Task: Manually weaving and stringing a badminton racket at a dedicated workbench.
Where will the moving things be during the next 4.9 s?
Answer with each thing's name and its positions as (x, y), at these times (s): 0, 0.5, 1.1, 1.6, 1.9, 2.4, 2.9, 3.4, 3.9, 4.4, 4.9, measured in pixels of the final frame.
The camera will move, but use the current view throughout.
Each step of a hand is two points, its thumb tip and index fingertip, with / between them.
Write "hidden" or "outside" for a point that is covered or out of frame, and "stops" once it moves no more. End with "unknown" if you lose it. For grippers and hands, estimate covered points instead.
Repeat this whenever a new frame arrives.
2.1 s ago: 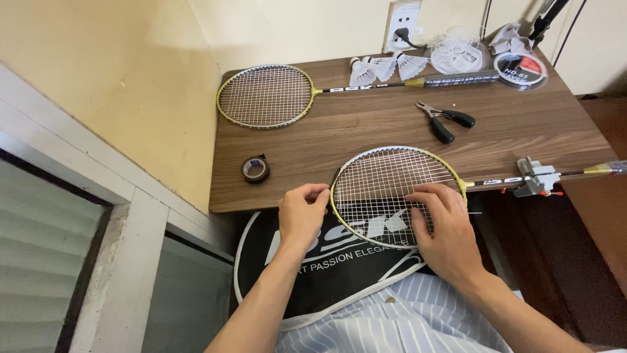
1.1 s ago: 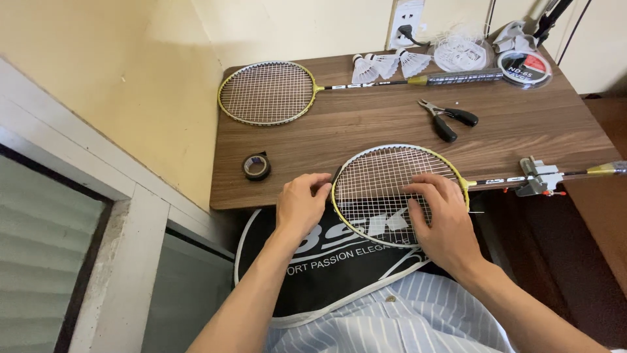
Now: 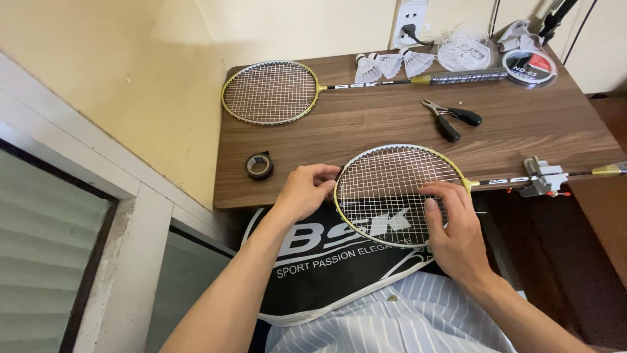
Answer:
small piece of black tape: (338, 174) (337, 175) (337, 173) (336, 169) (336, 168) (326, 170) (323, 167) (320, 163) (317, 160) hidden hidden
left hand: (335, 182)/(339, 170) (330, 183)/(338, 167) (331, 176)/(339, 171) (331, 165)/(337, 159) (326, 168)/(338, 160) (338, 169)/(343, 165) (341, 172)/(346, 163) (335, 171)/(345, 162) (318, 159)/(328, 159) (315, 165)/(317, 167) (303, 156)/(309, 151)
right hand: (429, 201)/(425, 192) (433, 210)/(427, 201) (441, 225)/(436, 215) (440, 226)/(434, 215) (439, 226)/(436, 214) (438, 228)/(433, 217) stops

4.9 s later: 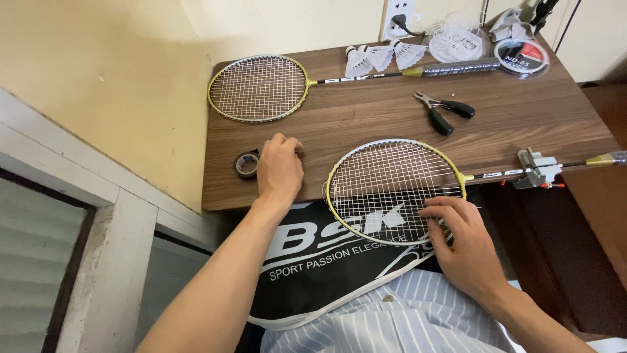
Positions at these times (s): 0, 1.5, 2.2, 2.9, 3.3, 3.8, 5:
loose white racket string: (324, 190) (328, 181) (326, 176) (326, 179) (327, 186) stops
left hand: (294, 154)/(300, 150) (329, 178)/(326, 177) (322, 183)/(323, 175) (321, 180)/(322, 169) (323, 181)/(326, 172) (322, 181)/(323, 174) (324, 181)/(318, 166)
right hand: (429, 226)/(424, 215) (422, 213)/(418, 200) (334, 173)/(327, 170) (337, 177)/(340, 175) (334, 189)/(342, 193) (333, 186)/(342, 190) (335, 183)/(341, 185)

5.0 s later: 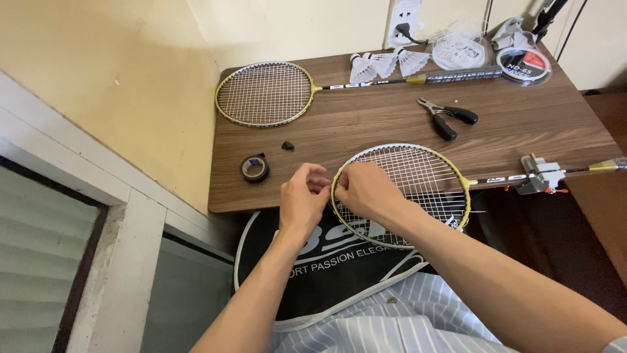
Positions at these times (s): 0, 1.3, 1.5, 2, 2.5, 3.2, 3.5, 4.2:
loose white racket string: (332, 189) (334, 187) (335, 180) (339, 185) (347, 194) (355, 196) (377, 207) (367, 203)
left hand: (329, 186)/(323, 172) (325, 190)/(328, 181) (329, 184)/(333, 176) (330, 183)/(332, 178) (348, 175)/(350, 176) (393, 240)/(392, 236) (341, 172)/(363, 186) (435, 265)/(439, 282)
right hand: (340, 188)/(346, 190) (342, 190)/(349, 193) (343, 186)/(338, 173) (351, 183)/(348, 179) (361, 200)/(355, 210) (371, 180)/(359, 188) (407, 221)/(410, 240) (373, 193)/(370, 213)

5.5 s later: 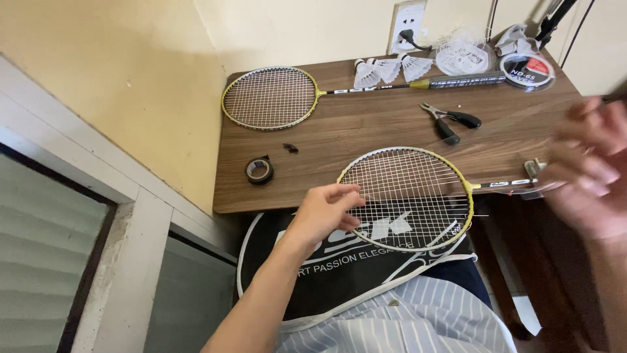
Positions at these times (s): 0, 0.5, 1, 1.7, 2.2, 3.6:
loose white racket string: (431, 201) (441, 151) (435, 189) (404, 184) (379, 180) (325, 183)
left hand: (356, 196)/(358, 187) (362, 233)/(362, 227) (316, 198)/(320, 195) (309, 170)/(311, 173) (318, 169)/(321, 174) (309, 168)/(311, 169)
right hand: (612, 123)/(587, 131) (586, 99)/(557, 116) (556, 136)/(554, 138) (477, 179)/(476, 175) (468, 178)/(473, 175) (332, 208)/(332, 188)

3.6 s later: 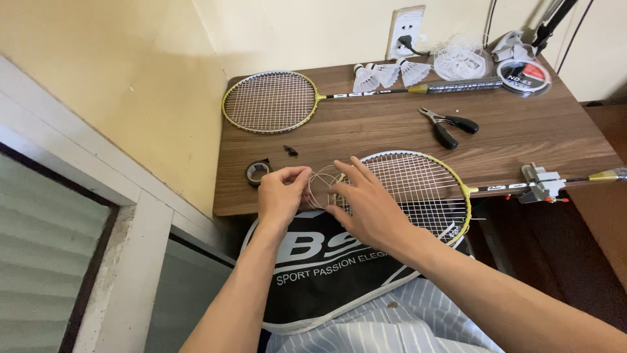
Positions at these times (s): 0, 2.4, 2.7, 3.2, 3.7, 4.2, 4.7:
loose white racket string: (324, 186) (337, 167) (335, 161) (313, 157) (322, 155) (321, 146) (302, 145)
left hand: (308, 170)/(310, 171) (279, 171)/(255, 153) (282, 141)/(253, 113) (269, 118)/(237, 92) (286, 140)/(264, 115) (339, 166)/(338, 162) (247, 84)/(255, 86)
right hand: (331, 211)/(331, 191) (585, 22)/(573, 18) (416, 97)/(424, 82) (334, 170)/(338, 173) (387, 56)/(377, 67) (385, 64)/(376, 84) (355, 157)/(353, 152)

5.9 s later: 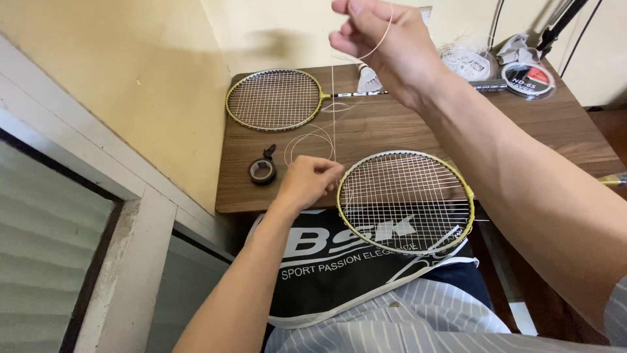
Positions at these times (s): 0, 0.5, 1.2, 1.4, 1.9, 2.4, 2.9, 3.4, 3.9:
loose white racket string: (318, 140) (326, 146) (315, 146) (315, 146) (313, 146) (317, 143) (345, 144) (350, 139) (356, 136)
left hand: (342, 172)/(340, 172) (308, 143)/(316, 148) (291, 142)/(299, 143) (291, 140)/(299, 140) (289, 139)/(296, 140) (315, 146)/(324, 145) (345, 203)/(345, 197) (341, 135)/(356, 133) (267, 97)/(276, 94)
right hand: (354, 6)/(339, 11) (355, 125)/(358, 124) (345, 197)/(355, 202) (346, 198)/(357, 202) (347, 198)/(355, 202) (337, 143)/(327, 154) (451, 55)/(435, 57) (356, 136)/(348, 146) (448, 121)/(426, 137)

